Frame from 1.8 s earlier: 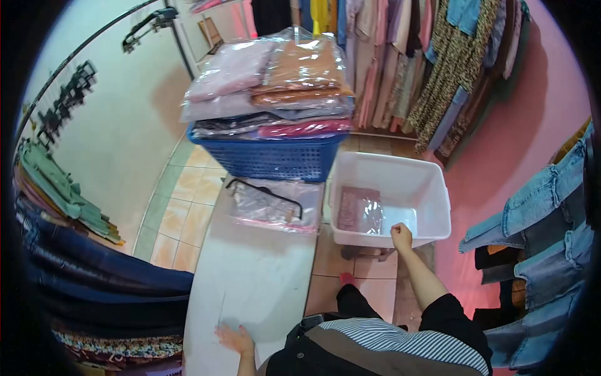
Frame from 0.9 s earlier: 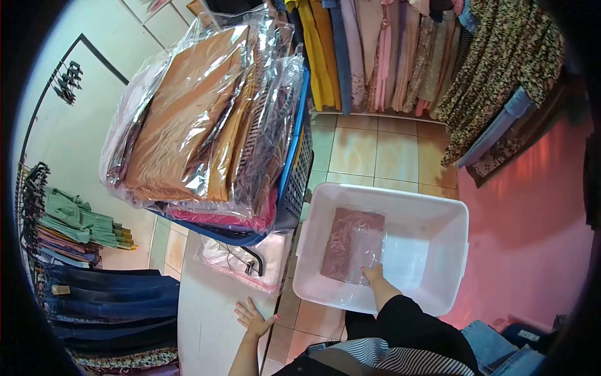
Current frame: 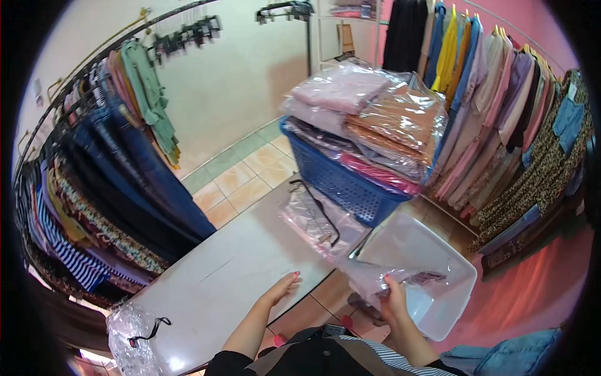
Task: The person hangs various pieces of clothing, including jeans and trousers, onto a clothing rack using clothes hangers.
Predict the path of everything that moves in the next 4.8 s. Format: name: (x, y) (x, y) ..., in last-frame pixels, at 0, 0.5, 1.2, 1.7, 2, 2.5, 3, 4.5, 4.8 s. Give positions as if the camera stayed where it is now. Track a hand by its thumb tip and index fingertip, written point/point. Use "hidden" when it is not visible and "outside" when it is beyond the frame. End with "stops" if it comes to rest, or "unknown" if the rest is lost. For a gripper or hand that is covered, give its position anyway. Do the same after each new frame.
mauve trousers: (377, 280) (219, 305) (214, 304) (222, 307) (245, 293) (251, 264) (196, 285) (206, 273) (233, 264)
clear plastic garment bag: (383, 280) (232, 302) (230, 302) (235, 305) (231, 307) (131, 327) (141, 341) (129, 341) (132, 344)
left hand: (297, 275)/(298, 272) (204, 312)/(193, 300) (190, 314)/(191, 313) (196, 324)/(198, 324) (180, 321)/(184, 321) (109, 356)/(106, 353) outside (121, 345)/(110, 351) (178, 300)/(165, 287)
right hand: (387, 279)/(385, 276) (255, 322)/(252, 315) (254, 273)/(253, 275) (252, 295)/(258, 287) (277, 270)/(277, 266) (292, 254)/(298, 247) (159, 323)/(154, 319) (227, 293)/(219, 273) (257, 278)/(256, 275)

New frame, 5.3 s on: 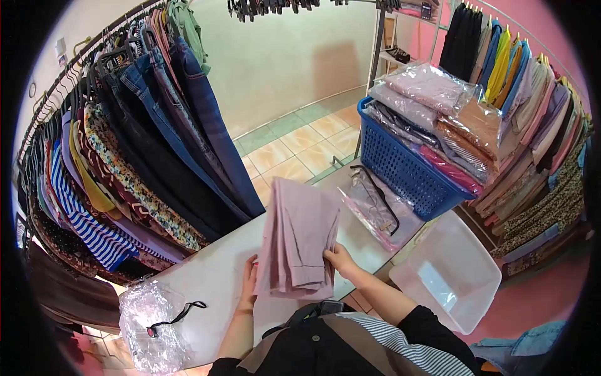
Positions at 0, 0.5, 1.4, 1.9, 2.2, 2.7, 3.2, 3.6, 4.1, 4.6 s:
mauve trousers: (300, 240) (312, 256) outside outside outside outside outside (285, 279) (260, 259) (256, 259)
left hand: (257, 265)/(257, 256) (288, 280)/(279, 267) (319, 372)/(329, 358) outside/(351, 360) (367, 354)/(371, 345) (361, 354)/(358, 350) (264, 336)/(255, 332) (233, 258)/(227, 263) (223, 260)/(223, 262) (224, 262)/(223, 262)
right hand: (324, 253)/(319, 249) (323, 281)/(331, 265) (338, 357)/(340, 357) (433, 370)/(437, 374) (485, 355)/(486, 359) (475, 342)/(479, 345) (427, 288)/(435, 288) (304, 207)/(308, 197) (227, 4)/outside outside

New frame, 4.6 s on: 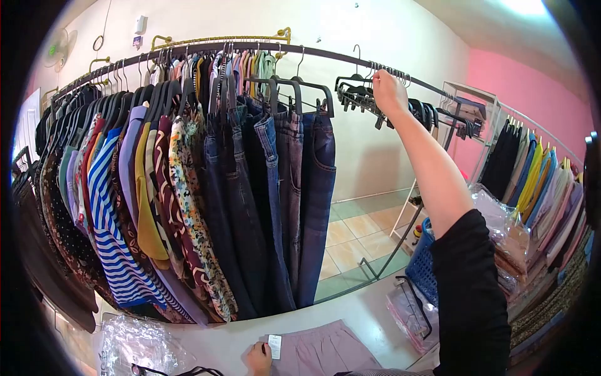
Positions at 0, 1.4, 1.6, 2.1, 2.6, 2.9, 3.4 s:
mauve trousers: (319, 353) (300, 369) (299, 370) (302, 367) (308, 366) (310, 366) (308, 362)
black clip hanger: (362, 85) (341, 348) (344, 349) (337, 337) (312, 320) (313, 322) (302, 317)
left hand: (268, 345)/(263, 345) (262, 325)/(255, 315) (256, 335)/(248, 330) (274, 333)/(270, 325) (277, 346)/(274, 342) (276, 347)/(271, 344) (263, 335)/(253, 328)
right hand: (377, 78)/(377, 79) (307, 354)/(312, 337) (308, 356)/(312, 340) (298, 343)/(301, 335) (279, 332)/(280, 326) (280, 338)/(279, 332) (330, 331)/(336, 322)

